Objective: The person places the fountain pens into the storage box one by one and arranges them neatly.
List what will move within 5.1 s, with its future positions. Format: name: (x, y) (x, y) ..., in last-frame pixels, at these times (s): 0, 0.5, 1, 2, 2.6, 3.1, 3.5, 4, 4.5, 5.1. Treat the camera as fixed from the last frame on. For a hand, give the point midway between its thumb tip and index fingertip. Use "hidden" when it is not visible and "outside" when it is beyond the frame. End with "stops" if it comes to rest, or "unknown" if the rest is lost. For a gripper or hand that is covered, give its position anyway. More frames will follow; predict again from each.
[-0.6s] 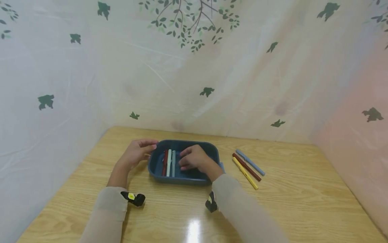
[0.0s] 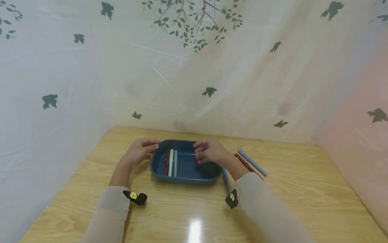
light blue fountain pen: (253, 163) (253, 163) (253, 163) (253, 163) (253, 163) (253, 165) (253, 165) (255, 164) (251, 157) (244, 150)
right hand: (196, 151) (214, 146) (234, 146) (259, 161) (256, 164) (254, 164) (253, 165) (253, 163) (249, 156) (242, 149)

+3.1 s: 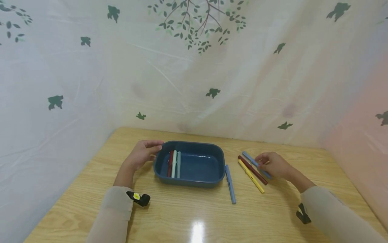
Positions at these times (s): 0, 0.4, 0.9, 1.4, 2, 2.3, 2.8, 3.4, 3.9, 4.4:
light blue fountain pen: (257, 165) (257, 165) (259, 164) (254, 157) (247, 150) (242, 147) (235, 145) (227, 143) (217, 141) (209, 144)
right hand: (257, 164) (256, 166) (256, 163) (253, 156) (245, 149) (241, 147) (234, 145) (224, 143) (216, 142) (207, 144)

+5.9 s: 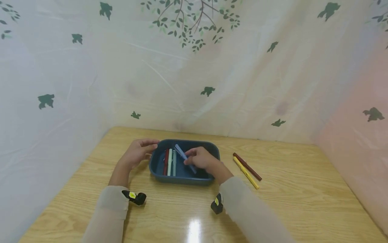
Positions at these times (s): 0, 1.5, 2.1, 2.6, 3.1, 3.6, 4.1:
light blue fountain pen: (186, 159) (181, 163) stops
right hand: (185, 160) (182, 165) (182, 164) (181, 164) (183, 161) (190, 155) (199, 150)

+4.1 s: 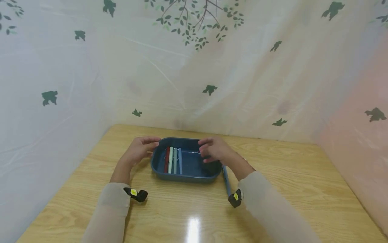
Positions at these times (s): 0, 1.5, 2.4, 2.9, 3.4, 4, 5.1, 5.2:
dark red fountain pen: (249, 165) (249, 165) (249, 165) (248, 165) (249, 164) (251, 160) (241, 146) (239, 145)
right hand: (201, 148) (246, 156) (251, 166) (249, 166) (250, 164) (251, 159) (241, 145) (239, 144)

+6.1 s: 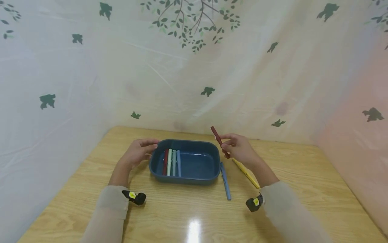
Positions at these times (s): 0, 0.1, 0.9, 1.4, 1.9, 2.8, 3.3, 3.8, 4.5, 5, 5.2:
dark red fountain pen: (220, 142) (218, 142) (198, 146) (190, 152) (185, 160) (183, 166) stops
right hand: (221, 142) (219, 142) (198, 145) (191, 151) (188, 159) (184, 166) (184, 167) (185, 167) (189, 159) (199, 150) (205, 148)

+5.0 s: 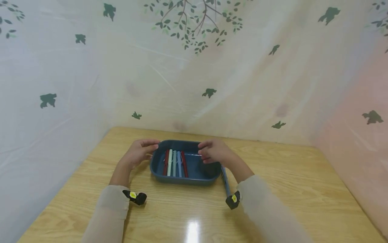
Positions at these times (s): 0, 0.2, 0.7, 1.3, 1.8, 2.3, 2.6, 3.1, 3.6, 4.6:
yellow fountain pen: (246, 175) (246, 175) (246, 175) (246, 175) (246, 175) (246, 174) (247, 173) (247, 175) (248, 172) (244, 157)
right hand: (200, 150) (206, 148) (220, 148) (234, 155) (242, 165) (245, 171) (244, 173) (244, 173) (245, 171) (242, 157)

